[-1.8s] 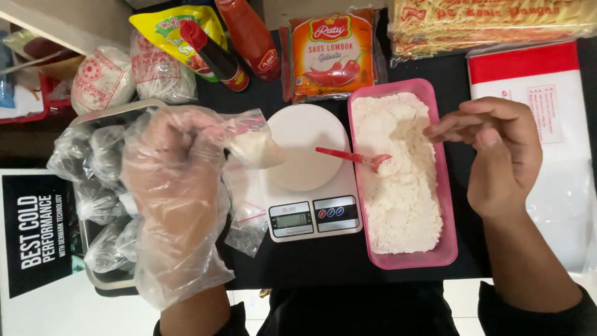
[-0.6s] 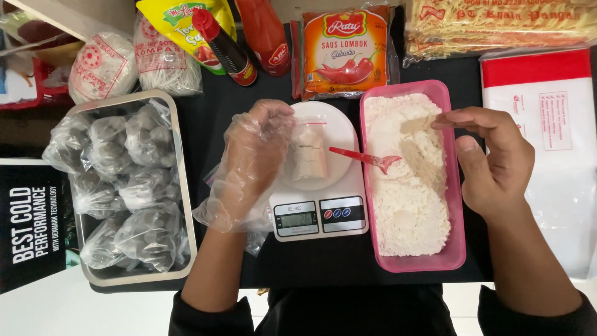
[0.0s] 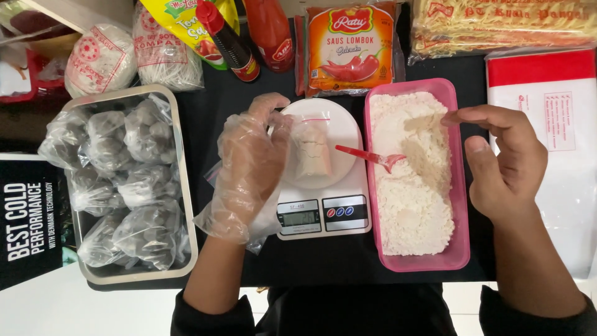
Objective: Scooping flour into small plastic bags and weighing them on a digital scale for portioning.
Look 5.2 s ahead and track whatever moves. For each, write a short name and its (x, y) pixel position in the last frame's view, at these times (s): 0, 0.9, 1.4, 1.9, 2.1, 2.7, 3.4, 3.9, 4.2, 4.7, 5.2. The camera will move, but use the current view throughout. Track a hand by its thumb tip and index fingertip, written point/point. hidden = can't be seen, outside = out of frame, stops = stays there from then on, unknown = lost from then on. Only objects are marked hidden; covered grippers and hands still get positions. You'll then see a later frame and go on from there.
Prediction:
small zip bag filled with flour: (313, 149) (313, 149) (313, 149) (311, 154) (290, 153) (348, 238) (379, 226) (387, 229) (369, 217) (353, 212) (353, 214)
left hand: (284, 121)/(285, 103) (229, 142)/(231, 130) (288, 115)/(287, 104) (297, 124)/(301, 137) (280, 134)/(281, 146) (339, 238)/(340, 236) (378, 223)/(379, 215) (361, 215)/(378, 220) (380, 221)/(365, 216) (355, 209)/(345, 214) (351, 206)/(353, 210)
right hand: (476, 135)/(469, 113) (489, 161)/(486, 132) (479, 161)/(480, 133) (478, 157)/(480, 135) (473, 160)/(475, 140) (372, 258)/(368, 225) (401, 230)/(393, 222) (420, 250)/(412, 219) (515, 217)/(498, 197) (493, 162)/(537, 117) (500, 155)/(543, 114)

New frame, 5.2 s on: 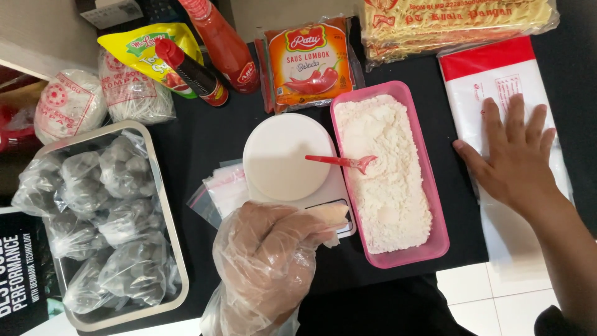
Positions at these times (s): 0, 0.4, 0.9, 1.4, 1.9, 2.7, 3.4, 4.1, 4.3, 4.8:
small zip bag filled with flour: (326, 218) (326, 225) (347, 259) (348, 257) (352, 260) (354, 273) (351, 281) (321, 236) (248, 201) (198, 126)
left hand: (322, 212)/(323, 215) (328, 221)/(318, 231) (364, 256)/(351, 255) (337, 259)/(349, 271) (345, 265)/(336, 268) (360, 264)/(346, 264) (340, 285)/(355, 260) (298, 211)/(316, 210) (229, 183)/(238, 186) (177, 125)/(185, 123)
right hand: (460, 143)/(492, 101) (465, 166)/(485, 125) (373, 272)/(368, 259) (375, 278)/(372, 263) (386, 272)/(382, 258) (386, 293)/(380, 273) (378, 284)/(379, 270) (357, 256)/(352, 216) (384, 239)/(372, 209) (434, 219)/(422, 202)

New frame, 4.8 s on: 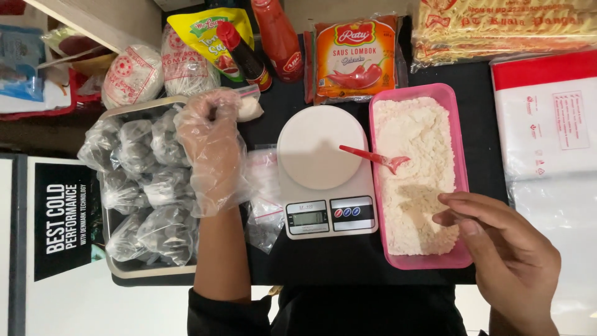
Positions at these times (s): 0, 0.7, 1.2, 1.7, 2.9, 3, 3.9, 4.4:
small zip bag filled with flour: (246, 105) (236, 101) (231, 91) (233, 87) (238, 92) stops
left hand: (228, 102)/(235, 101) (205, 94)/(219, 99) (200, 85)/(213, 90) (202, 76)/(211, 72) (239, 102)/(238, 114) (250, 117)/(253, 128) (252, 167)/(230, 146) (243, 173)/(250, 178)
right hand: (465, 224)/(454, 206) (467, 220)/(455, 204) (465, 215)/(453, 202) (470, 214)/(456, 203) (470, 210)/(463, 199) (482, 202)/(480, 191) (482, 208)/(472, 198) (478, 206)/(468, 200)

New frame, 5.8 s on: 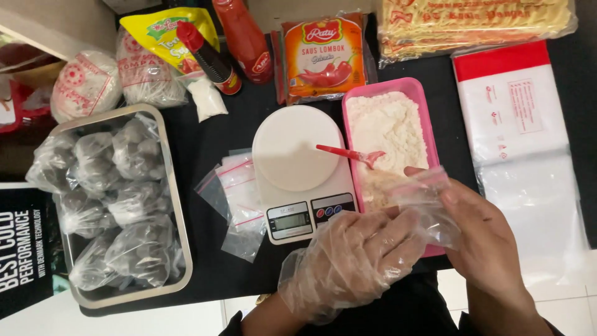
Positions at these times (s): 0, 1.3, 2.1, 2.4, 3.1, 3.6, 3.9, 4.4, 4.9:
small empty clear zip bag: (424, 203) (419, 195) (411, 200) (410, 203) (407, 208) (410, 212) (416, 210) (414, 221) (417, 202)
left hand: (411, 246)/(423, 237) (406, 198)/(407, 197) (390, 189)/(403, 181) (401, 202)/(404, 184) (397, 209)/(402, 211) (392, 213)/(388, 218) (393, 207)/(399, 202) (412, 248)/(427, 218) (426, 220)/(429, 197)
right hand: (449, 193)/(415, 177) (411, 213)/(451, 159) (400, 222)/(429, 164) (403, 221)/(423, 169) (408, 211)/(416, 171) (393, 235)/(413, 176) (398, 232)/(421, 176) (399, 231)/(409, 187) (407, 208)/(435, 179)

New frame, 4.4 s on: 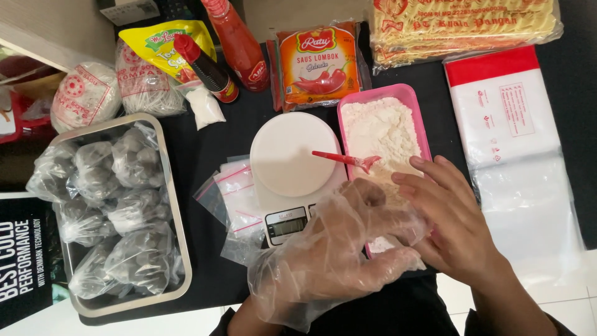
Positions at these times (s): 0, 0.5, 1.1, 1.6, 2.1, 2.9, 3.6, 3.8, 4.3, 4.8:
small empty clear zip bag: (409, 224) (412, 205) (408, 214) (408, 216) (418, 219) (415, 210) (411, 197) (408, 194) stops
pack of large plastic bags with red stripe: (516, 158) (516, 158) (516, 158) (516, 158) (516, 158) (516, 158) (516, 158) (515, 154) (523, 159) (563, 149)
left hand: (407, 251)/(421, 221) (421, 223)/(423, 200) (409, 225)/(415, 200) (412, 230)/(419, 194) (430, 251)/(435, 212) (354, 181)/(388, 186) (387, 210)/(397, 209) (389, 208)/(396, 208) (390, 211)/(393, 204) (388, 221)/(395, 204)
right hand: (395, 234)/(404, 191) (402, 212)/(428, 182) (401, 215)/(411, 176) (392, 222)/(404, 188) (400, 238)/(402, 194) (415, 248)/(419, 183) (472, 166)/(490, 142) (468, 172)/(505, 136) (486, 178)/(514, 143) (521, 160)/(556, 128)

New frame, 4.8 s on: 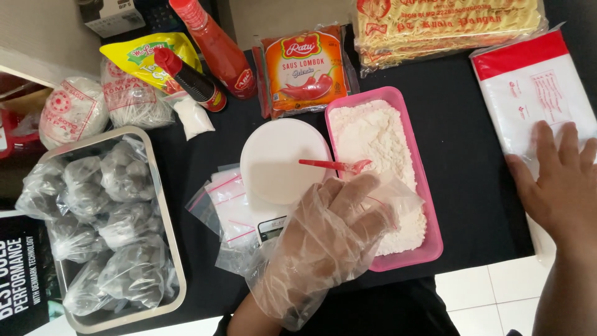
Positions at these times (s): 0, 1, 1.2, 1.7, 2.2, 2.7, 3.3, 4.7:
small empty clear zip bag: (395, 196) (381, 173) (387, 169) (382, 163) (384, 161) (400, 155) (393, 139) (392, 155)
small red plastic spoon: (336, 165) (336, 165) (336, 165) (336, 165) (336, 165) (336, 165) (337, 154) (366, 168)
left hand: (379, 226)/(384, 208) (354, 175)/(382, 167) (363, 170)/(386, 167) (390, 176)/(382, 158) (368, 167)/(364, 161) (319, 166)/(285, 120) (314, 149)/(332, 147) (307, 188)/(331, 195)
right hand: (513, 157)/(547, 123) (379, 215)/(362, 151) (377, 211)/(367, 147) (370, 197)/(371, 139) (367, 182)/(372, 137) (380, 180)/(396, 127) (374, 165)/(388, 112) (366, 183)/(379, 133)

